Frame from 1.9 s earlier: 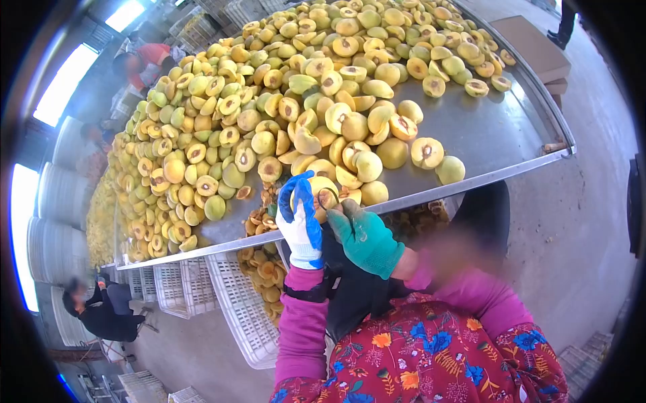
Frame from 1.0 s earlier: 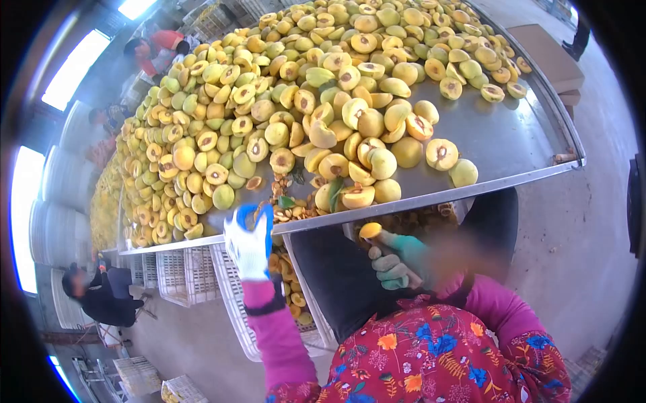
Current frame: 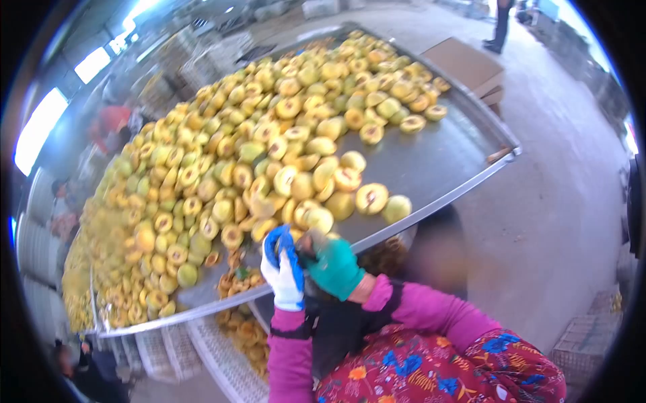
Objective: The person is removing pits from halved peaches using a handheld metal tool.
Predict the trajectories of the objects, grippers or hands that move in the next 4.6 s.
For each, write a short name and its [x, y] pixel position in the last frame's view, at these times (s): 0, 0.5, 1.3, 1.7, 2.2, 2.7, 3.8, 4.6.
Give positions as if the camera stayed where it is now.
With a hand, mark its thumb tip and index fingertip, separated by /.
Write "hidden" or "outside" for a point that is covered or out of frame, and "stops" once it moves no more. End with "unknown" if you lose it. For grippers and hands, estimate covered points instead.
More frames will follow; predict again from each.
metal pitting tool: [302, 252] [313, 245] [305, 266] [329, 293] [305, 232] [312, 240] [304, 258] [296, 257]
yellow peach half: [293, 241] [301, 236] [301, 238] [216, 302] hidden hidden hidden hidden
left hand: [291, 227]/[289, 218] [289, 234]/[284, 221] [288, 227]/[301, 226] [255, 233]/[243, 230] [280, 237]/[271, 228] [294, 237]/[288, 228] [281, 240]/[280, 234] [270, 240]/[280, 232]
right hand: [305, 242]/[314, 237] [316, 258]/[327, 254] [304, 251]/[304, 275] [330, 269]/[334, 290] [293, 245]/[297, 240] [307, 248]/[318, 244] [299, 266]/[307, 264] [293, 266]/[304, 265]

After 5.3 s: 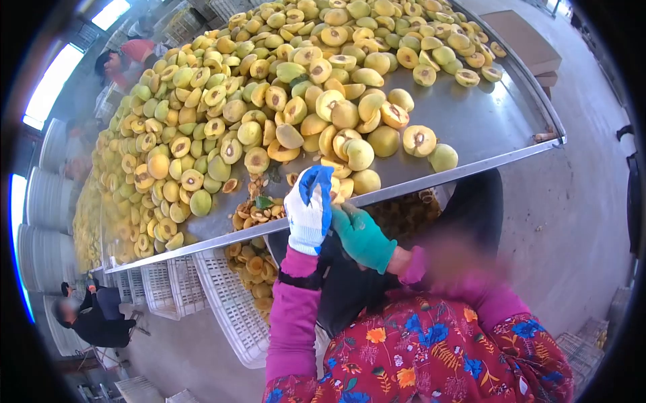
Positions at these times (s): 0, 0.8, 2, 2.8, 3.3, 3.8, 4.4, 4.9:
metal pitting tool: hidden hidden [342, 203] [311, 229] [320, 214] [329, 200] [356, 220] [374, 233]
yellow peach half: [329, 188] [350, 198] hidden hidden hidden hidden hidden hidden
yellow peach half: [256, 160] [256, 160] [262, 160] [307, 208] hidden hidden hidden hidden
yellow peach half: [284, 152] [284, 152] [284, 152] [284, 152] [298, 167] [317, 191] [322, 197] [263, 258]
left hand: [325, 171]/[330, 171] [345, 174]/[352, 175] [272, 161]/[258, 146] [285, 197]/[298, 190] [299, 157]/[282, 149] [311, 182]/[306, 172] [297, 182]/[307, 176] [236, 207]/[224, 217]
right hand: [331, 207]/[332, 218] [343, 193]/[341, 224] [342, 208]/[348, 223] [313, 226]/[319, 253] [346, 197]/[347, 215] [327, 207]/[341, 205] [324, 215]/[328, 234] [363, 224]/[365, 245]

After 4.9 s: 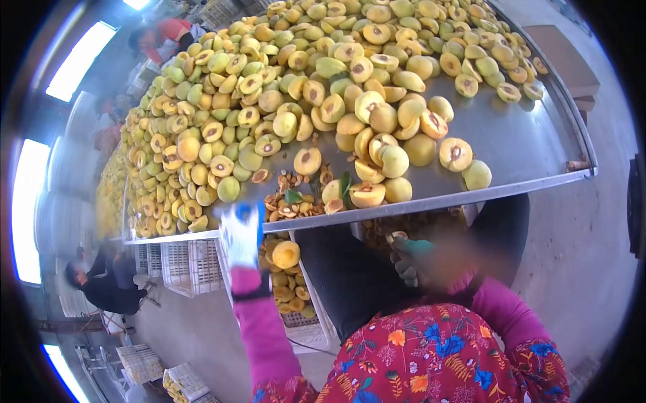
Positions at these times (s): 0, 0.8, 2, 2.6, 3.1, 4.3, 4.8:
metal pitting tool: [400, 244] [349, 193] [359, 224] [350, 251] [400, 218] [352, 227] [359, 222]
yellow peach half: [307, 161] [338, 187] [366, 200] [336, 215] hidden hidden hidden
yellow peach half: [332, 193] hidden hidden hidden [315, 182] [349, 207] [363, 198]
left hand: [264, 200]/[252, 207] [339, 182]/[333, 164] [357, 175]/[366, 179] [291, 207]/[311, 202] [319, 173]/[311, 161] [337, 185]/[350, 185] [352, 179]/[366, 183]
right hand: [391, 233]/[389, 254] [348, 206]/[362, 201] [363, 208]/[361, 241] [358, 231]/[360, 264] [400, 210]/[394, 235] [349, 218]/[349, 243] [363, 209]/[358, 240]

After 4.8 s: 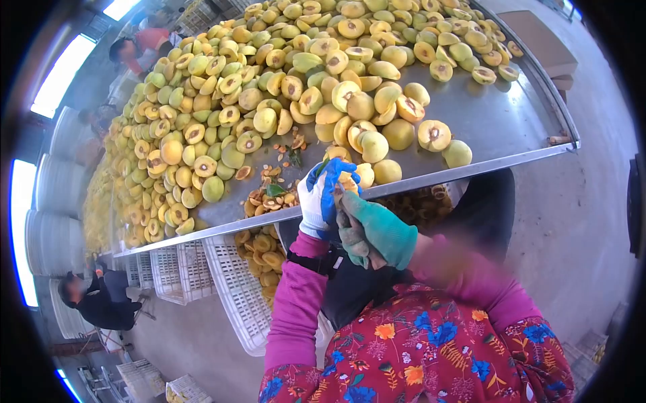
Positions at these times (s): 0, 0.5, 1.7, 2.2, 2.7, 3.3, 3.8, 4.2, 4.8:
metal pitting tool: [342, 204] [357, 219] hidden [381, 220] [362, 175] [346, 189] [342, 199] [342, 196] [335, 198]
yellow peach half: [345, 183] [268, 231] hidden hidden hidden hidden hidden hidden hidden
yellow peach half: [337, 155] [337, 155] [332, 185] hidden hidden hidden hidden hidden hidden
yellow peach half: [363, 175] [363, 175] [363, 175] [363, 175] [356, 161] [335, 178] [336, 184] [338, 180] [337, 175]
left hand: [332, 163]/[347, 167] [255, 211]/[253, 206] [316, 165]/[331, 162] [265, 203]/[251, 205] [349, 159]/[350, 142] [318, 174]/[319, 161] [323, 164]/[325, 164] [325, 163]/[329, 163] [322, 164]/[323, 157]
right hand: [345, 190]/[343, 221] [361, 208]/[367, 236] [334, 204]/[333, 215] [387, 211]/[382, 233] [374, 163]/[370, 175] [343, 201]/[359, 194] [337, 203]/[341, 207] [338, 201]/[343, 205] [331, 191]/[335, 208]

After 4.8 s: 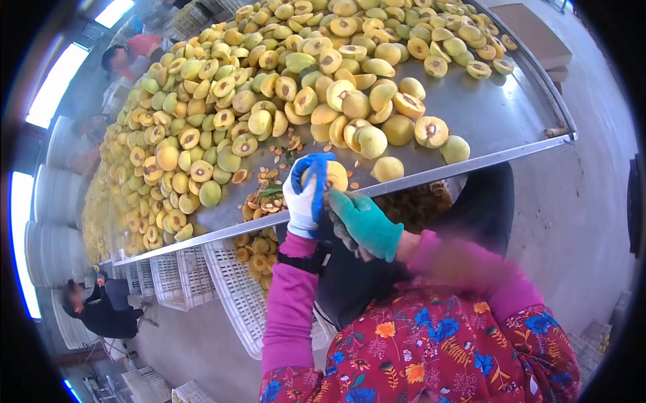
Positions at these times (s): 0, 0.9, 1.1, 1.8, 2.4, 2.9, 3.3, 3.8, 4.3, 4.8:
metal pitting tool: [331, 199] [360, 228] [399, 181] [352, 189] [347, 197] [343, 202] [334, 228] [363, 224] hidden hidden
pale yellow peach half: [370, 142] [365, 142] [363, 141] [341, 180] [340, 183] [344, 185] [314, 196] [381, 205] hidden hidden
left hand: [317, 166]/[317, 159] [347, 159]/[358, 139] [370, 141]/[381, 123] [323, 172]/[326, 157] [327, 167]/[329, 162] [335, 163]/[339, 163] [291, 181]/[313, 179] [267, 222]/[268, 217] [343, 228]/[341, 225] [371, 240]/[369, 234]
right hand: [327, 193]/[331, 210] [369, 224]/[377, 247] [394, 195]/[393, 215] [351, 196]/[357, 201] [342, 199]/[344, 205] [341, 200]/[344, 227] [331, 209]/[336, 239] [366, 217]/[372, 238] [392, 199]/[396, 188] [400, 197]/[404, 190]

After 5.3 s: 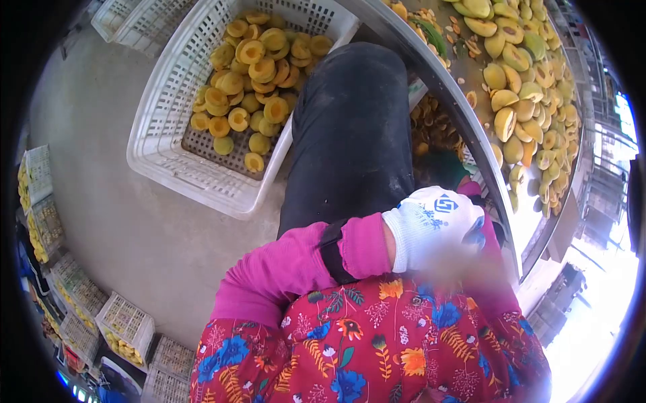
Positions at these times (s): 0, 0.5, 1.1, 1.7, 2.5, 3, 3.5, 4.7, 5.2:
metal pitting tool: hidden hidden hidden hidden hidden [536, 184] [523, 167] [537, 202] [488, 194]
yellow peach half: [505, 124] [505, 124] [505, 124] [505, 124] [506, 128] [500, 122] [499, 141] [499, 142] hidden
left hand: [478, 241]/[466, 227] [468, 265]/[465, 242] [457, 223]/[458, 200] [461, 159]/[447, 142] [521, 142]/[526, 121] [532, 134]/[527, 120] [535, 138]/[526, 132] [538, 134]/[525, 132] [518, 177]/[511, 148]
right hand: [434, 153]/[432, 156] [437, 142]/[431, 147] [443, 125]/[434, 128] [454, 152]/[442, 155] [523, 214]/[507, 213] [538, 190]/[533, 188] [522, 178]/[513, 179] [544, 186]/[536, 210] [495, 195]/[479, 209]

